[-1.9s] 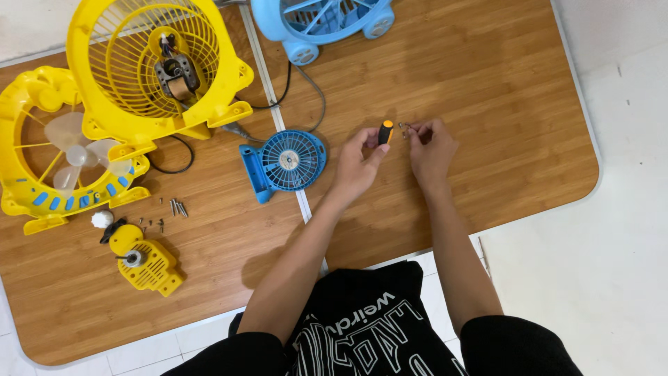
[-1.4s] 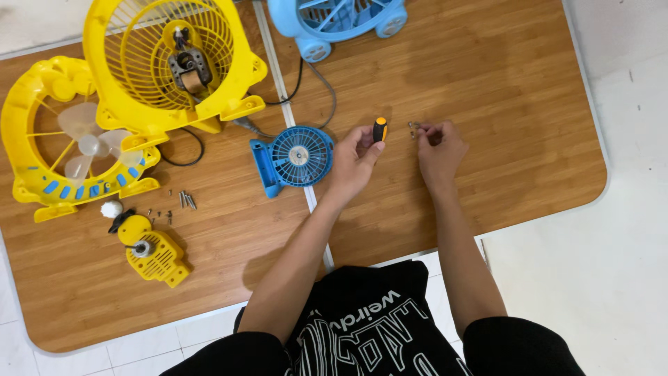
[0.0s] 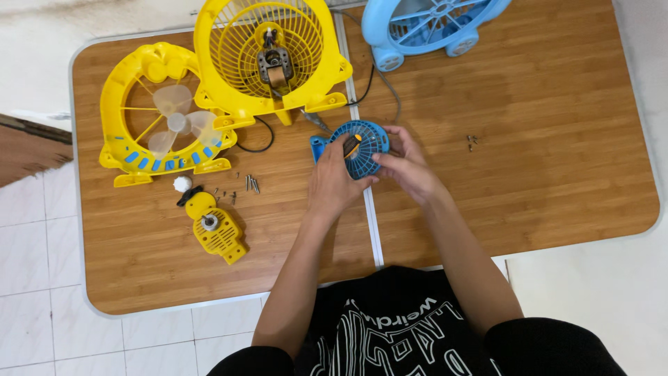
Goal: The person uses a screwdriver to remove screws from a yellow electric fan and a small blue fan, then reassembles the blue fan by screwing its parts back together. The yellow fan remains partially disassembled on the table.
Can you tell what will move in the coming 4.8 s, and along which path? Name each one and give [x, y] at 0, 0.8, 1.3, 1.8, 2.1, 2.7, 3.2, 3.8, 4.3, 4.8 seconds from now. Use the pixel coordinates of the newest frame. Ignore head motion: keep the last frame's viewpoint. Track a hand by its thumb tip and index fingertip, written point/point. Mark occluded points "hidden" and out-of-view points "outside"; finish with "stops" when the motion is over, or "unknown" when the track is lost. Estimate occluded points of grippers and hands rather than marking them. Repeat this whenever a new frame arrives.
black and orange screwdriver: [351, 145] [346, 149] [332, 146] [328, 146] [328, 146] [325, 144] [319, 144] [324, 154] [337, 165] [302, 138]
small blue fan body with blades and red circuit board: [357, 148] [357, 146] [349, 148] [346, 148] [346, 148] [345, 149] [342, 149] [339, 145] [340, 141] [323, 135]
small blue fan cover with spiral grille: [369, 146] [369, 144] [361, 148] [358, 147] [358, 147] [357, 148] [356, 148] [358, 147] [357, 142] [372, 128]
left hand: [377, 180]/[344, 132] [375, 175]/[350, 131] [360, 158]/[344, 133] [357, 152]/[341, 131] [355, 156]/[341, 137] [351, 147]/[338, 139] [345, 145]/[335, 138] [347, 159]/[329, 144] [346, 166]/[330, 155] [304, 141]/[294, 124]
right hand: [375, 157]/[379, 130] [363, 174]/[364, 113] [350, 180]/[351, 117] [352, 181]/[349, 118] [352, 181]/[349, 119] [351, 183]/[346, 119] [353, 182]/[350, 120] [354, 180]/[353, 115] [352, 165]/[358, 121] [393, 112]/[392, 97]

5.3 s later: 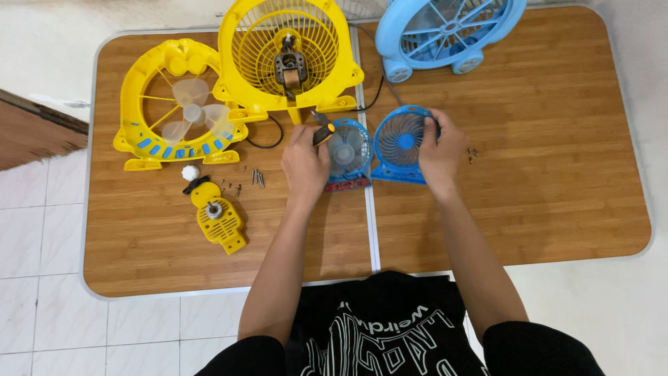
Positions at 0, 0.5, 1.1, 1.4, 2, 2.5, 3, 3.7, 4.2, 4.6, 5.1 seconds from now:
black and orange screwdriver: [323, 134] [336, 134] [328, 137] [315, 144] [314, 149] [302, 155] stops
small blue fan cover with spiral grille: [404, 145] [410, 157] [407, 160] [404, 161] [405, 161] [407, 162] [430, 159] [515, 148] [517, 155] stops
left hand: [322, 141]/[321, 131] [332, 139]/[332, 132] [333, 142]/[323, 132] [318, 150]/[308, 142] [316, 157]/[307, 139] [343, 163]/[339, 140] [413, 155]/[408, 127] [517, 177]/[494, 120] [507, 194]/[512, 138] [502, 196]/[508, 141] [438, 172]/[441, 133]
right hand: [429, 117]/[427, 112] [430, 127]/[428, 123] [421, 129]/[421, 126] [417, 130]/[416, 127] [417, 130]/[417, 124] [421, 130]/[422, 123] [448, 131]/[453, 120] [547, 154]/[549, 149] [551, 158]/[550, 155] [542, 163]/[547, 159] [463, 147]/[468, 137]

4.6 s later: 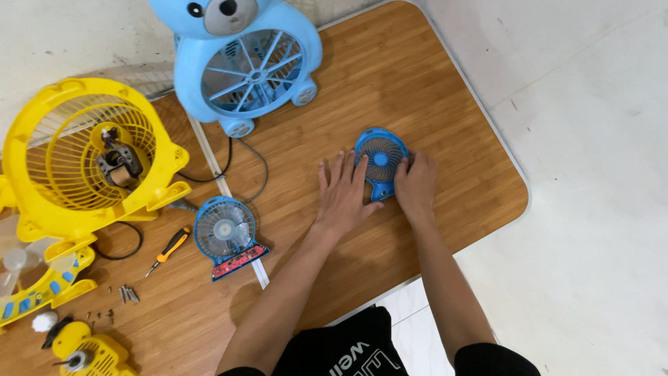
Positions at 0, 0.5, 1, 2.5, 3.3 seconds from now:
left hand: [379, 208]/[361, 156] [302, 220]/[282, 185] [224, 243]/[202, 229] [236, 239]/[219, 222] [234, 236]/[218, 218]
right hand: [405, 159]/[409, 152] [315, 185]/[314, 174] [239, 225]/[236, 218] [239, 234]/[243, 232] [238, 233]/[245, 234]

